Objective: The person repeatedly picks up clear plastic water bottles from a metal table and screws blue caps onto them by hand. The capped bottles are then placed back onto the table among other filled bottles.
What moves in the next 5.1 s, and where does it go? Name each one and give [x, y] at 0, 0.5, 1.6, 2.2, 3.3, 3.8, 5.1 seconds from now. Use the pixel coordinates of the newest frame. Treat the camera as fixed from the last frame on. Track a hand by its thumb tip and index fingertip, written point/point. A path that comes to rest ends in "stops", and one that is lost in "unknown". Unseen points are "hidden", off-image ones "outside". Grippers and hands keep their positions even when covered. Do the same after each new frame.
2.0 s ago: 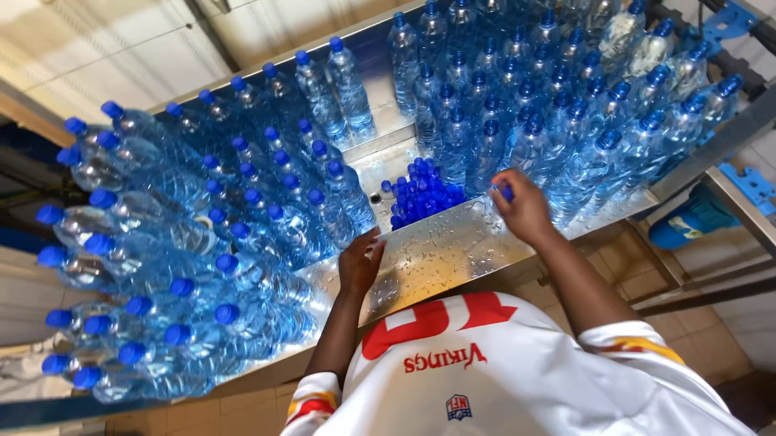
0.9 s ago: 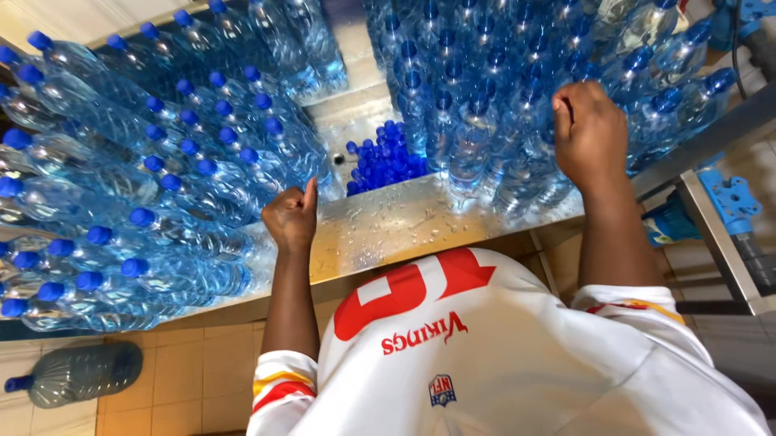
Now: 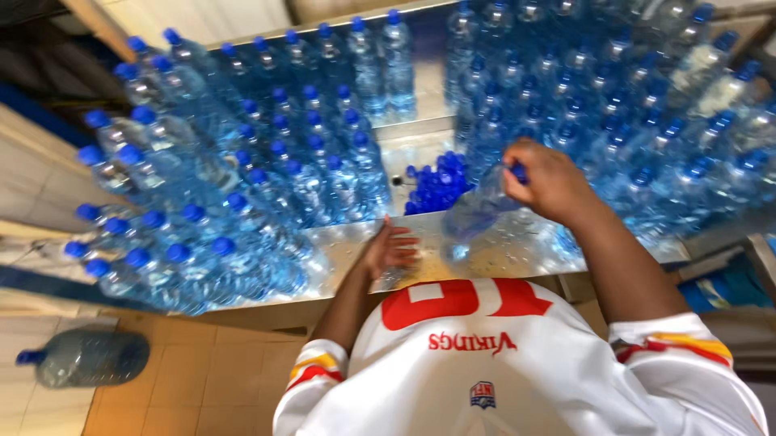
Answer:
clear plastic water bottle: [481, 206] [419, 217] [348, 218] [308, 214] stops
clear plastic water bottle: hidden hidden hidden hidden [590, 208] [496, 210] [499, 213]
blue bottle cap: [519, 173] [485, 181] [376, 165] [282, 182] stops
left hand: [389, 215]/[410, 230] [356, 231]/[355, 221] [348, 262]/[310, 253] [362, 250]/[345, 234] [497, 219]/[489, 191] [515, 217]/[468, 186] [509, 226]/[484, 194]
right hand: [502, 176]/[509, 165] [482, 188]/[475, 171] [366, 171]/[383, 176] [361, 184]/[384, 183] [600, 168]/[607, 173] [465, 165]/[469, 166] [464, 183]/[467, 189]

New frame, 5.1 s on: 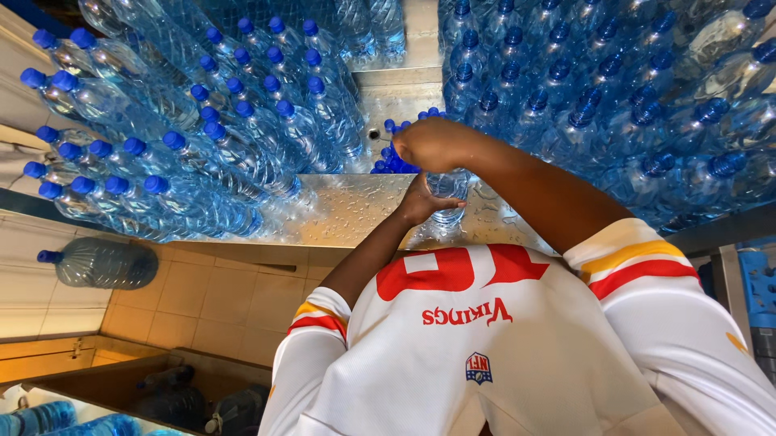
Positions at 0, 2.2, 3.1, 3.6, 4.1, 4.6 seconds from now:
clear plastic water bottle: [446, 191] [501, 14] [310, 200] [295, 206] [279, 215] [278, 207]
blue bottle cap: hidden hidden [323, 166] [314, 176] [299, 178] [283, 181]
left hand: [459, 206]/[444, 167] [531, 32]/outside [355, 207]/[323, 179] [342, 212]/[317, 185] [323, 222]/[303, 191] [326, 214]/[307, 184]

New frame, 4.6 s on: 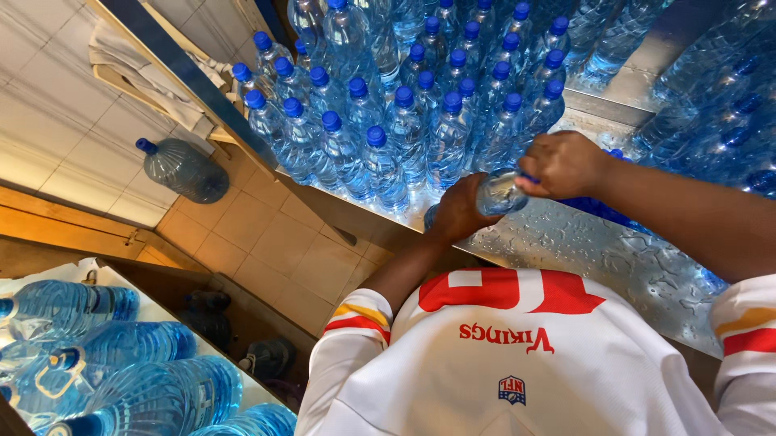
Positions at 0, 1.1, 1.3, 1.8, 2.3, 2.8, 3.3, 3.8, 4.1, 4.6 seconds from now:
clear plastic water bottle: [483, 199] [425, 183] stops
clear plastic water bottle: hidden hidden hidden hidden [711, 205] [666, 216] [616, 232] [605, 230] [615, 229] [609, 224]
blue bottle cap: [529, 178] [423, 146] stops
blue bottle cap: hidden hidden hidden [638, 199] [750, 175] [708, 188] hidden hidden hidden hidden
left hand: [502, 218]/[489, 179] [443, 208]/[396, 191] [482, 229]/[470, 213] [591, 316]/[605, 348] [752, 361]/[756, 393] [668, 248]/[654, 179] [619, 241]/[594, 197] [613, 241]/[600, 197] [634, 237]/[608, 197] [623, 246]/[593, 186]
right hand: [517, 183]/[538, 172] [556, 198]/[558, 191] [524, 191]/[518, 200] [632, 207]/[640, 195] [727, 171]/[744, 170] [696, 193]/[699, 182] [600, 191]/[596, 192] [583, 189]/[581, 194] [591, 185]/[591, 189] [581, 183]/[582, 185]

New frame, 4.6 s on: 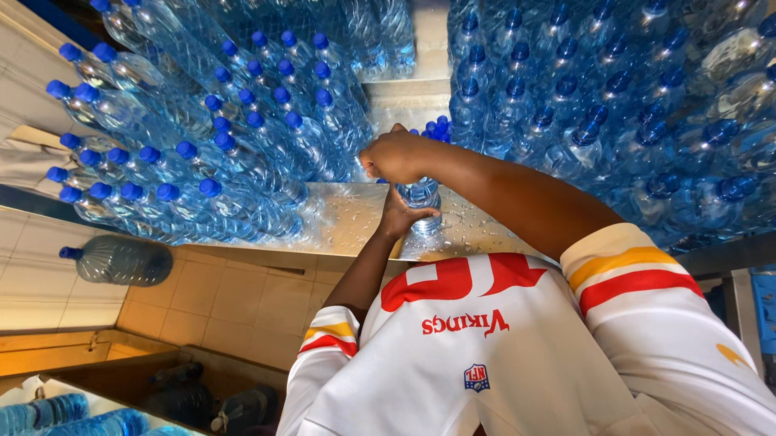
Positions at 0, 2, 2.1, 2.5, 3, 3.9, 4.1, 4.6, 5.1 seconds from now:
clear plastic water bottle: [418, 197] [551, 4] [518, 38] [396, 156] [355, 200] [357, 200] [350, 205] [292, 178] [297, 171]
blue bottle cap: hidden hidden hidden hidden [373, 163] [378, 184] [379, 188] [263, 142] [267, 138]
left hand: [439, 212]/[405, 168] [577, 27]/outside [538, 59]/[477, 10] [421, 175]/[391, 151] [389, 207]/[368, 182] [388, 216]/[378, 181] [381, 223]/[372, 200] [338, 203]/[293, 182] [377, 212]/[375, 196]

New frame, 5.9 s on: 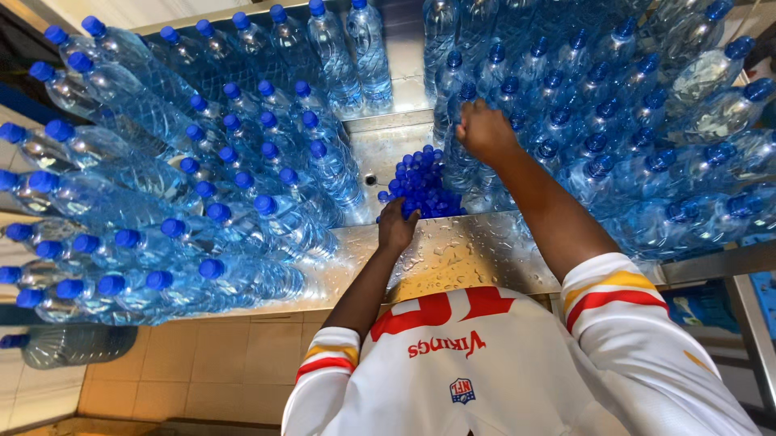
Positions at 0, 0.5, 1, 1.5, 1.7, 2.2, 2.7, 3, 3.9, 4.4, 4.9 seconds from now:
clear plastic water bottle: [461, 160] [418, 220] [386, 268] [366, 267] [362, 267] [302, 289] [291, 282] stops
clear plastic water bottle: hidden hidden hidden hidden hidden hidden hidden hidden hidden [575, 237] [459, 248]
blue bottle cap: hidden hidden hidden hidden hidden [265, 275] [250, 272] stops
left hand: [418, 211]/[404, 197] [350, 243]/[342, 233] [324, 287]/[333, 281] [304, 301]/[298, 293] [353, 321]/[305, 307] [331, 294]/[293, 301] [375, 289]/[368, 283] [389, 275]/[381, 266] [434, 229]/[430, 218] [446, 232]/[441, 227] [375, 233]/[387, 227]
right hand: [456, 128]/[468, 123] [481, 171]/[463, 164] [437, 222]/[425, 211] [413, 194]/[438, 218] [395, 200]/[417, 213] [270, 285]/[302, 268] [448, 241]/[454, 222] [379, 231]/[373, 222] [533, 185]/[539, 180] [555, 199]/[567, 200] [509, 166]/[496, 167]

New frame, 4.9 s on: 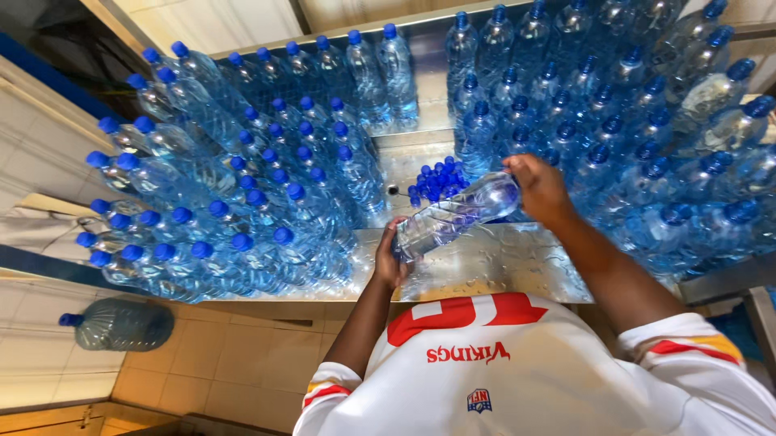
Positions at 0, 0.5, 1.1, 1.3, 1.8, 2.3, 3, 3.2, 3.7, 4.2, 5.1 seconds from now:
clear plastic water bottle: [457, 214] [424, 206] [392, 158] [398, 112] [413, 59] [419, 58] [425, 75] stops
clear plastic water bottle: hidden hidden hidden hidden hidden hidden hidden hidden [514, 165] [484, 145] [461, 190]
blue bottle cap: hidden hidden [449, 94] [408, 65] [417, 16] hidden hidden hidden [423, 24] stops
left hand: [393, 220]/[404, 217] [382, 217]/[386, 215] [417, 221]/[375, 192] [426, 246]/[395, 208] [419, 267]/[398, 215] [422, 259]/[399, 216] [422, 268]/[399, 220] [422, 268]/[400, 219] [470, 199]/[470, 191] [437, 186]/[446, 188] [394, 201]/[399, 189]
right hand: [512, 159]/[502, 161] [496, 142]/[502, 158] [449, 100]/[453, 101] [406, 71]/[417, 62] [420, 52]/[448, 24] [411, 120]/[436, 96] [428, 212]/[426, 201] [456, 204]/[458, 191] [471, 211]/[481, 203] [481, 102]/[487, 94] [529, 146]/[511, 143]

